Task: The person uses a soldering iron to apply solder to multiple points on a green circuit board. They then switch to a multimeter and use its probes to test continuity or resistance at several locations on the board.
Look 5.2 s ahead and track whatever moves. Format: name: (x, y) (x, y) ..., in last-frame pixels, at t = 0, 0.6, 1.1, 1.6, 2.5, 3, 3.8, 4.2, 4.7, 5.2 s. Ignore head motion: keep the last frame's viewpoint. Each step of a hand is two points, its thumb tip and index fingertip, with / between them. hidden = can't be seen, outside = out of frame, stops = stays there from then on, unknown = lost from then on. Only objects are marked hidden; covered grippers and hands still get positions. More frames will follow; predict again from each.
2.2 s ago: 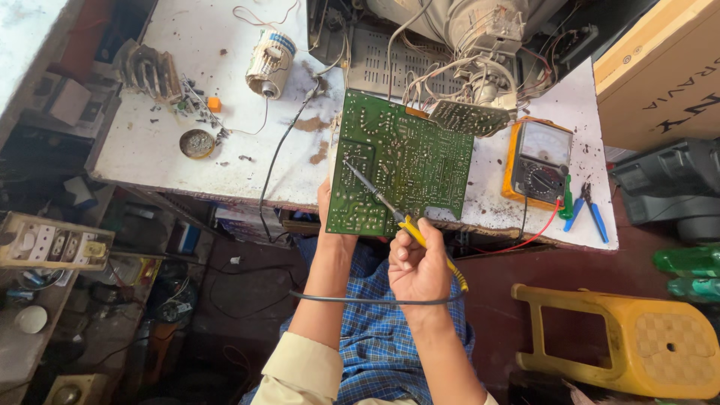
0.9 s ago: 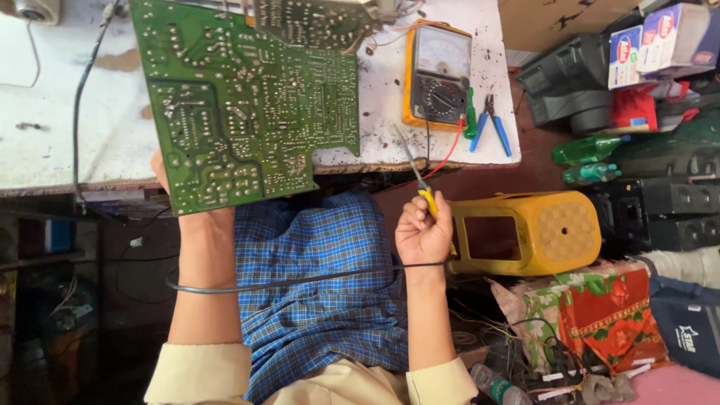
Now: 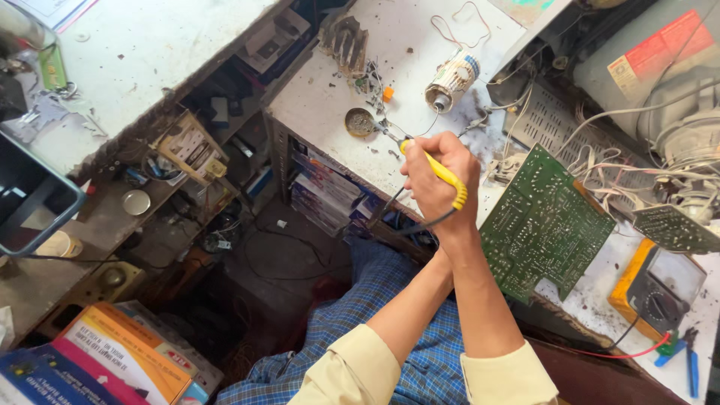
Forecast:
yellow-handled soldering iron: (414, 152) (413, 164) (549, 313) (535, 300) (536, 299) (527, 296) (578, 386) (588, 385) (536, 292) (536, 296)
large green circuit board: (542, 225) (533, 231) (523, 230) (521, 229) (523, 229) (520, 229) (504, 226) (510, 225) (520, 225) (522, 227)
left hand: (459, 198)/(482, 200) (454, 208)/(472, 204) (455, 206)/(476, 195) (452, 204)/(473, 194) (455, 205)/(477, 197) (453, 205)/(475, 200) (455, 212)/(468, 210) (454, 210)/(471, 210) (462, 215)/(473, 205) (464, 210)/(477, 200)
right hand: (410, 143)/(411, 149) (403, 147)/(405, 157) (570, 319)/(556, 325) (553, 307)/(541, 311) (556, 305)/(542, 312) (550, 303)/(537, 305) (597, 392)/(578, 393) (609, 395)/(588, 392) (556, 299)/(543, 300) (555, 305)/(542, 307)

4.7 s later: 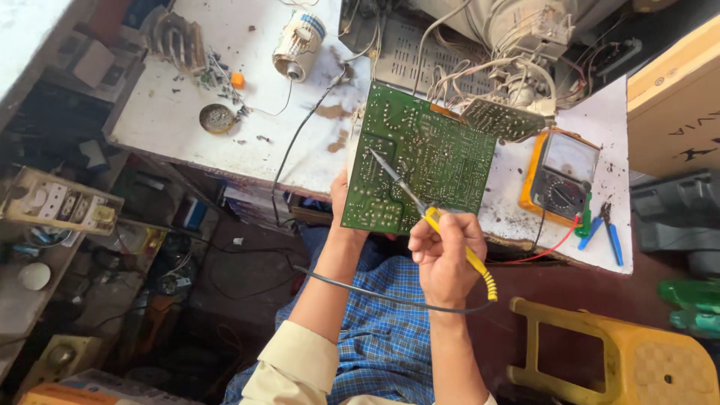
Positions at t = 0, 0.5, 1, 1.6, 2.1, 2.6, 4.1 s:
yellow-handled soldering iron: (432, 217) (427, 221) (426, 221) (428, 221) (427, 221) (429, 223) (520, 277)
right hand: (450, 217)/(441, 222) (444, 222)/(437, 229) (443, 221)/(434, 228) (450, 217)/(436, 225) (448, 218)/(437, 225) (450, 219)/(436, 225) (541, 277)/(520, 286)

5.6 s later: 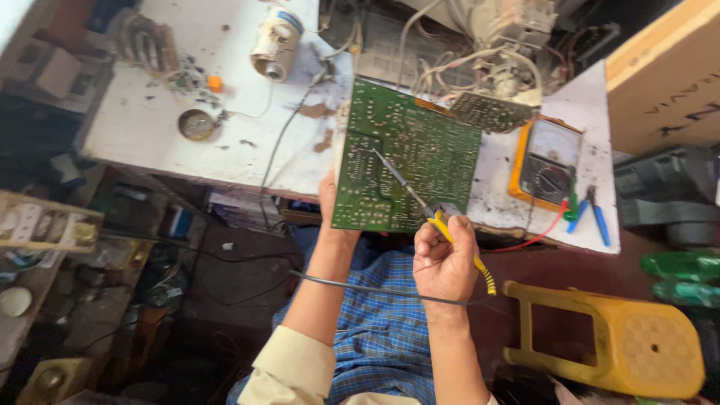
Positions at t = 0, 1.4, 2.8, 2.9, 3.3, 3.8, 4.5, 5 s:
yellow-handled soldering iron: (439, 223) (405, 222) (414, 216) (414, 216) (423, 224) (506, 267) (428, 217) (421, 216)
large green circuit board: (407, 158) (404, 160) (405, 159) (405, 159) (404, 162) (393, 161) (408, 156) (409, 157)
right hand: (459, 222)/(450, 227) (419, 226)/(413, 224) (434, 213)/(425, 222) (435, 213)/(425, 222) (442, 225)/(435, 233) (521, 267)/(505, 270) (446, 214)/(438, 223) (441, 209)/(431, 217)

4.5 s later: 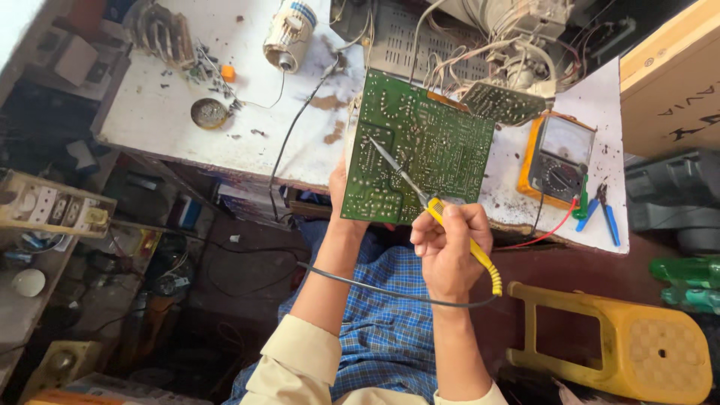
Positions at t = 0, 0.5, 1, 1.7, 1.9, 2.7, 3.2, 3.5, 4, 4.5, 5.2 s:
yellow-handled soldering iron: (436, 209) (429, 209) (420, 209) (517, 266) (526, 269) (423, 209) (427, 208) (424, 210) (472, 244) (525, 270) (421, 211)
large green circuit board: (417, 150) (418, 150) (416, 151) (402, 153) (401, 153) (419, 151) (418, 151) (417, 150) (413, 152) (403, 153) (419, 149)
left hand: (363, 155)/(369, 139) (351, 152)/(367, 138) (351, 153)/(365, 140) (352, 158)/(362, 152) (351, 159)/(360, 152) (356, 153)/(368, 138) (353, 153)/(367, 137) (353, 154)/(367, 139) (347, 152)/(364, 148) (348, 157)/(360, 150) (356, 153)/(368, 138)
right hand: (455, 207)/(447, 216) (449, 203)/(439, 211) (436, 202)/(422, 210) (533, 265)/(518, 269) (544, 272)/(525, 275) (440, 210)/(435, 218) (443, 210)/(438, 217) (444, 207)/(434, 214) (486, 239)/(478, 247) (543, 270)/(524, 274) (434, 213)/(429, 217)

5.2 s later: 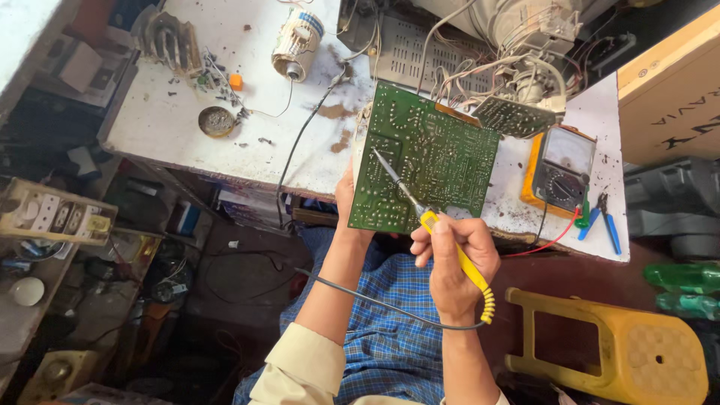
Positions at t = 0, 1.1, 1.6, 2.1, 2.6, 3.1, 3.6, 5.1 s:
yellow-handled soldering iron: (430, 222) (433, 220) (427, 220) (428, 221) (456, 236) (526, 275) (325, 178) (435, 222)
large green circuit board: (424, 159) (424, 160) (422, 161) (421, 162) (419, 162) (410, 162) (443, 152) (428, 160)
left hand: (361, 161)/(374, 147) (359, 160)/(374, 143) (356, 160)/(371, 144) (356, 160)/(371, 146) (353, 161)/(371, 154) (359, 167)/(369, 155) (378, 155)/(392, 150) (356, 160)/(375, 145)
right hand: (443, 223)/(438, 228) (450, 220)/(443, 230) (447, 218)/(439, 221) (449, 220)/(439, 227) (476, 238)/(467, 245) (545, 276)/(527, 279) (333, 178)/(337, 182) (450, 223)/(448, 233)

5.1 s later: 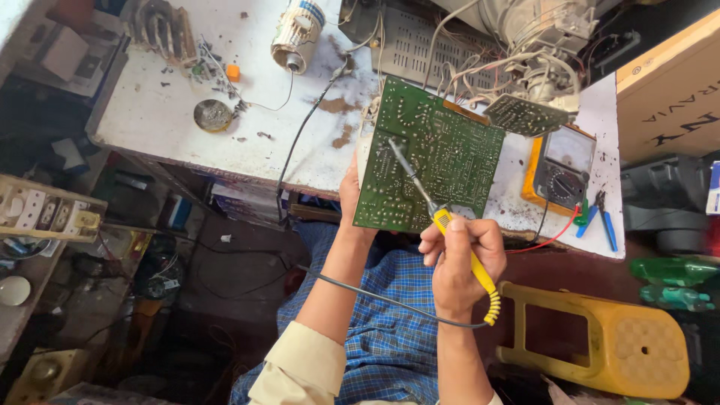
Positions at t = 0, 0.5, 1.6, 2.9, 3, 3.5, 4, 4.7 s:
yellow-handled soldering iron: (443, 220) (433, 221) (514, 262) (427, 225) (425, 225) (433, 225) (433, 226) (497, 252)
right hand: (458, 221)/(455, 231) (448, 221)/(442, 229) (529, 256)/(516, 262) (436, 227)/(432, 227) (434, 228)/(432, 226) (448, 227)/(440, 232) (449, 226)/(440, 232) (517, 248)/(502, 259)

